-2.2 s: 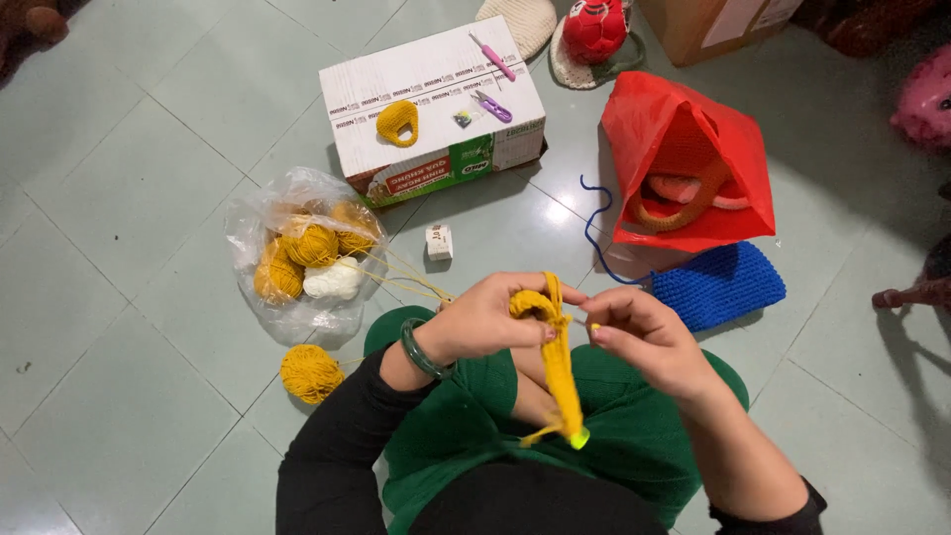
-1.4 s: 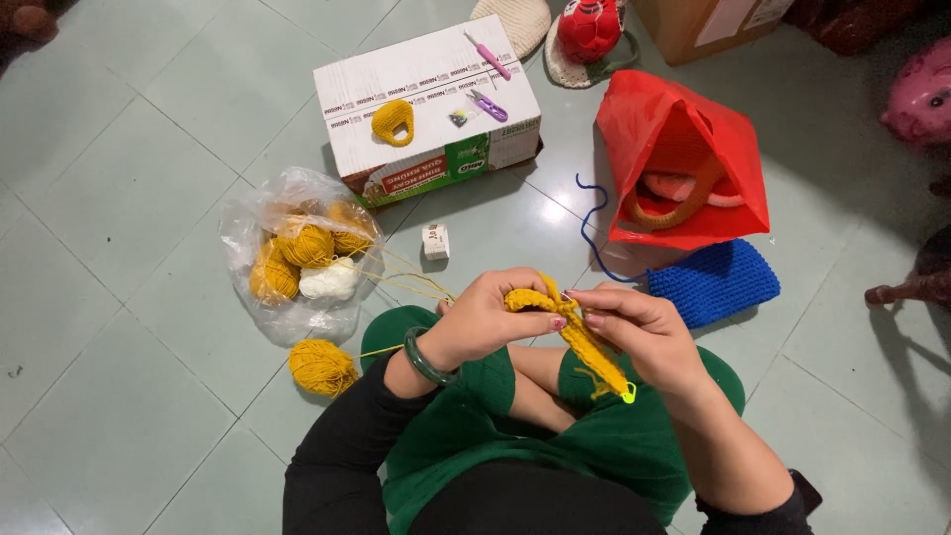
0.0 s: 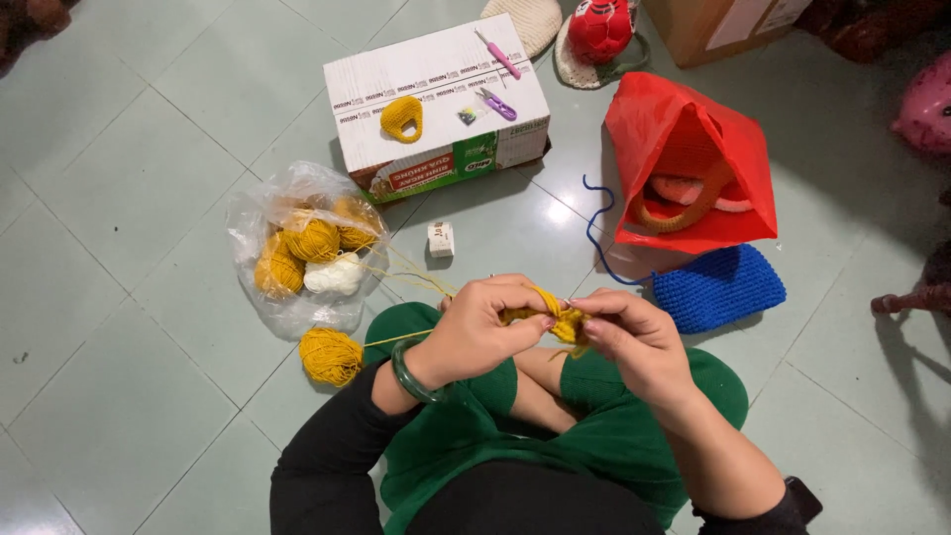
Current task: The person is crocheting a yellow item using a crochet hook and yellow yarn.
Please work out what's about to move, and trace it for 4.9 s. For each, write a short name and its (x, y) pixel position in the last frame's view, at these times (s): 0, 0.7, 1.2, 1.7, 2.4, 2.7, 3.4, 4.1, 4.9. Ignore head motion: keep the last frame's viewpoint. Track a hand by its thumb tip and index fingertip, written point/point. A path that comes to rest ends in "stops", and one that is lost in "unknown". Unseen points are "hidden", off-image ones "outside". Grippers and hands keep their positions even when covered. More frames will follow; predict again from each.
yellow crochet piece: (559, 317) (558, 311) (541, 314) (550, 311) (551, 309) (554, 305) (572, 297) (596, 285) (576, 300)
yellow yarn ball: (331, 357) (331, 357) (316, 365) (310, 371) (277, 395) stops
left hand: (545, 322)/(556, 324) (542, 316)/(558, 311) (536, 325)/(550, 306) (538, 332)/(549, 316) (537, 337)/(542, 288) (541, 334)/(542, 282) (551, 316)/(551, 292) (559, 303)/(555, 294) (533, 338)/(554, 277)
right hand: (588, 324)/(575, 304) (587, 328)/(571, 316) (604, 334)/(567, 333) (605, 337)/(564, 328) (604, 345)/(571, 317) (603, 342)/(573, 313) (590, 336)/(569, 310) (579, 317)/(567, 311) (573, 334)/(563, 322)

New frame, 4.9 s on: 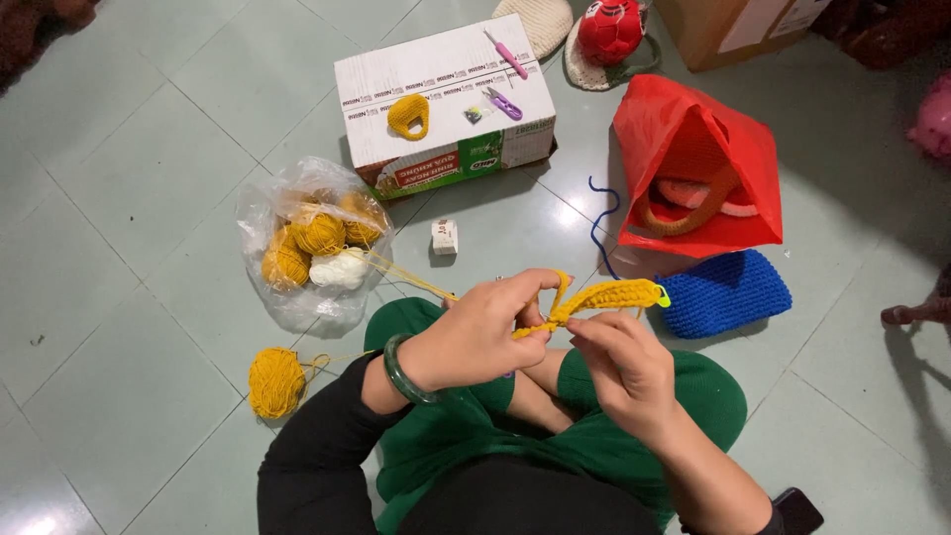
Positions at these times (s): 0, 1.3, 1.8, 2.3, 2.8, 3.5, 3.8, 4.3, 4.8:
yellow crochet piece: (582, 302) (568, 330) (569, 344) (580, 324) (574, 347) (559, 372) (533, 382) (558, 376) (575, 353)
yellow-handled crochet hook: (574, 327) (589, 329) (580, 326) (587, 327) (595, 324) (597, 342) (594, 356) (593, 351) (591, 339)
left hand: (538, 338)/(561, 278) (558, 332)/(575, 303) (563, 337)/(576, 313) (580, 329)/(591, 309) (568, 340)/(574, 307) (559, 358)/(562, 344) (537, 361)/(589, 310) (562, 348)/(555, 344) (568, 354)/(553, 349)
right hand: (578, 335)/(569, 323) (592, 340)/(579, 310) (588, 336)/(567, 316) (596, 321)/(589, 303) (595, 334)/(599, 326) (605, 346)/(595, 340) (610, 353)/(599, 353) (599, 351)/(596, 326) (605, 344)/(588, 322)

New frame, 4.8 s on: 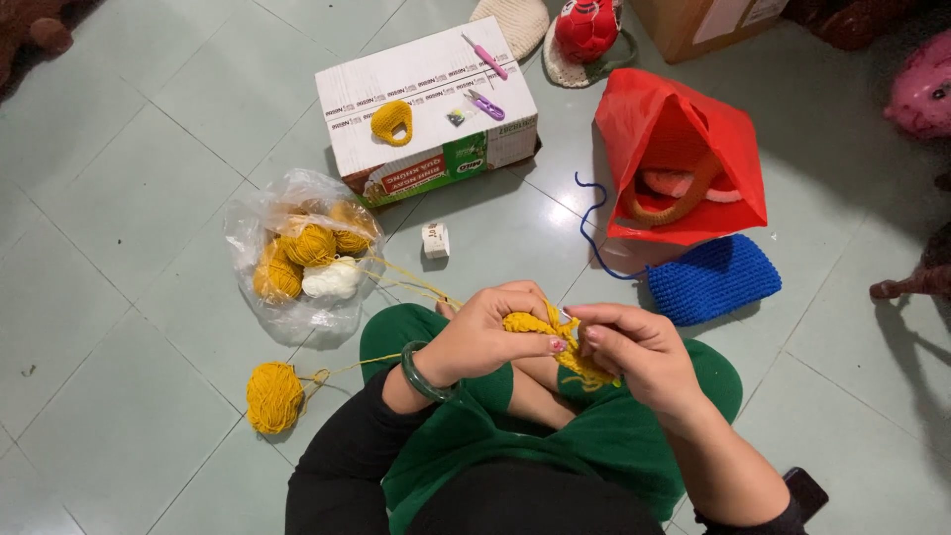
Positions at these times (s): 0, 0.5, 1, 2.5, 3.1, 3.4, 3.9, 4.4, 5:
yellow crochet piece: (568, 345) (563, 330) (546, 334) (574, 290) (582, 275) (580, 292) (563, 328) stops
left hand: (560, 346)/(546, 341) (538, 322)/(553, 333) (534, 337)/(551, 331) (543, 323)/(549, 286) (553, 318)/(557, 286) (553, 334)/(546, 338) (535, 347)/(540, 337) (548, 327)/(578, 299) (541, 335)/(544, 331)
right hand: (597, 334)/(579, 313) (590, 330)/(575, 307) (592, 346)/(567, 335) (590, 352)/(565, 321) (574, 344)/(564, 319) (578, 341)/(573, 322) (597, 350)/(567, 330) (596, 351)/(575, 323) (595, 349)/(573, 324)

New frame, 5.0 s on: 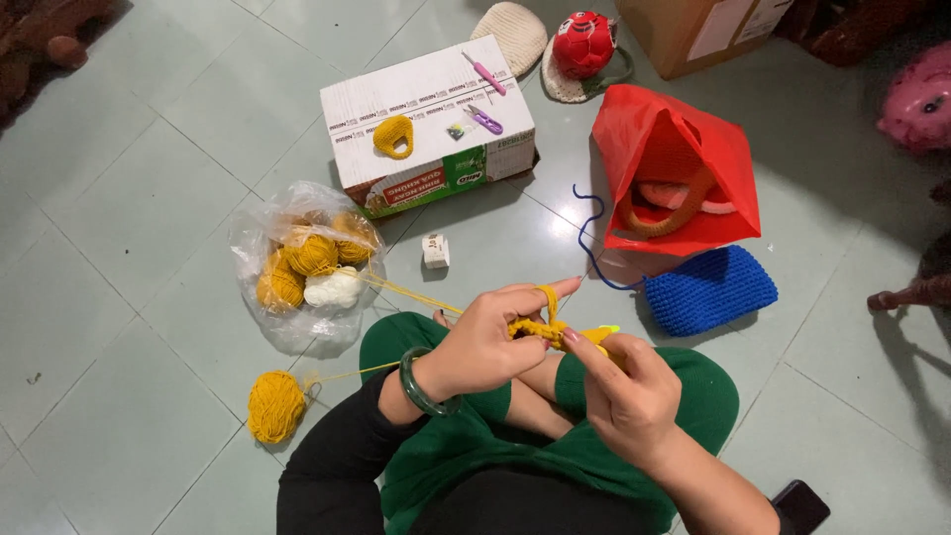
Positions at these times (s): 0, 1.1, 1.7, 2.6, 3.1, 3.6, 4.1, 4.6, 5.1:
yellow crochet piece: (556, 333) (550, 370) (547, 385) (574, 374) (570, 361) (579, 360) (573, 378) (541, 389) (529, 391)
yellow-handled crochet hook: (587, 345) (586, 359) (579, 370) (587, 353) (584, 356) (594, 337) (596, 350) (594, 366) (602, 363)
left hand: (537, 344)/(540, 340) (529, 363)/(528, 355) (531, 366)/(536, 369) (569, 364)/(545, 368) (572, 369)/(561, 365) (571, 351)/(570, 341) (563, 367)/(553, 362) (540, 373)/(545, 368) (542, 359)/(586, 334)
right hand: (591, 358)/(569, 333) (604, 375)/(567, 352) (612, 384)/(572, 366) (600, 361)/(581, 345) (592, 362)/(569, 340) (596, 349)/(598, 328) (599, 356)/(595, 347) (607, 361)/(599, 360) (614, 361)/(609, 364)

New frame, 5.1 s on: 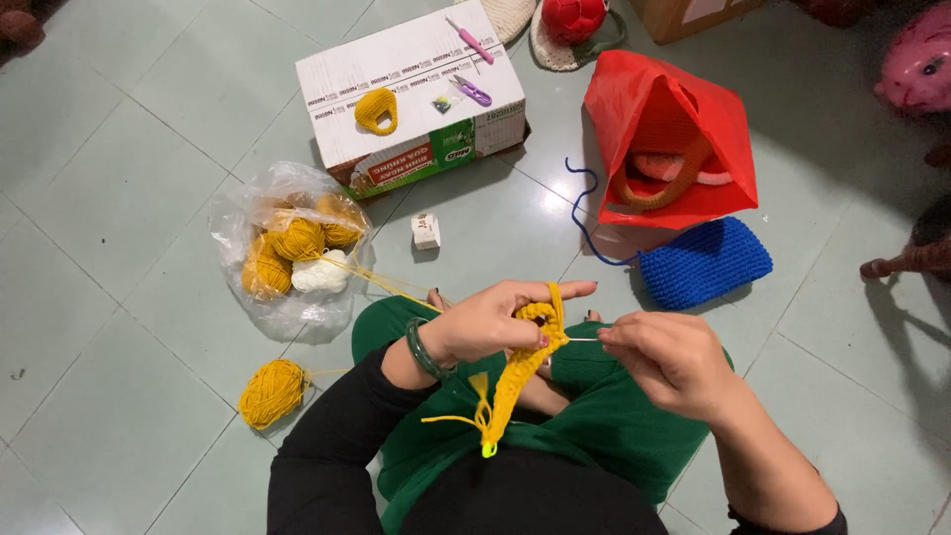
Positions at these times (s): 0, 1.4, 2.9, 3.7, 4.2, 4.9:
yellow crochet piece: (520, 369) (577, 344) (554, 328) (601, 274) (558, 317) (566, 323)
yellow-handled crochet hook: (594, 339) (584, 322) (586, 334) (587, 318) (587, 333) (582, 325)
left hand: (533, 336)/(577, 310) (564, 343)/(547, 339) (542, 343)/(566, 309) (565, 321)/(569, 284) (556, 349)/(548, 332) (566, 339)/(568, 325)
right hand: (607, 336)/(601, 339) (595, 330)/(578, 315) (604, 346)/(573, 319) (595, 341)/(578, 312) (599, 334)/(563, 325) (609, 334)/(574, 321)

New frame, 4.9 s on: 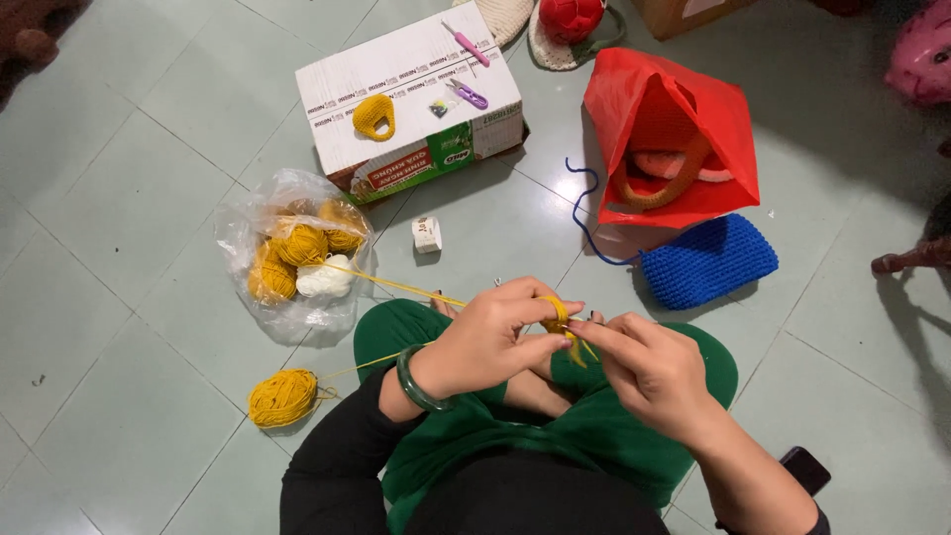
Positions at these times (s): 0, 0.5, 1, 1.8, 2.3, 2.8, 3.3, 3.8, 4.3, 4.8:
yellow crochet piece: (563, 327) (577, 349) (561, 319) (538, 365) (549, 358) (525, 367) (547, 359) (531, 365) (543, 349) (549, 369)
yellow-handled crochet hook: (580, 328) (589, 331) (588, 316) (585, 332) (586, 334) (583, 345) stops
left hand: (563, 343)/(565, 328) (564, 339)/(562, 326) (568, 325)/(562, 316) (538, 344)/(534, 341) (539, 350)/(526, 336) (530, 350)/(535, 345) (544, 353)/(536, 335) (535, 351)/(543, 343) (541, 355)/(544, 338) (549, 359)/(548, 341)
right hand: (607, 337)/(571, 324) (601, 345)/(579, 322) (596, 324)/(596, 312) (598, 334)/(583, 328) (598, 336)/(578, 328) (600, 343)/(584, 341) (592, 358)/(587, 340) (604, 362)/(590, 343) stops

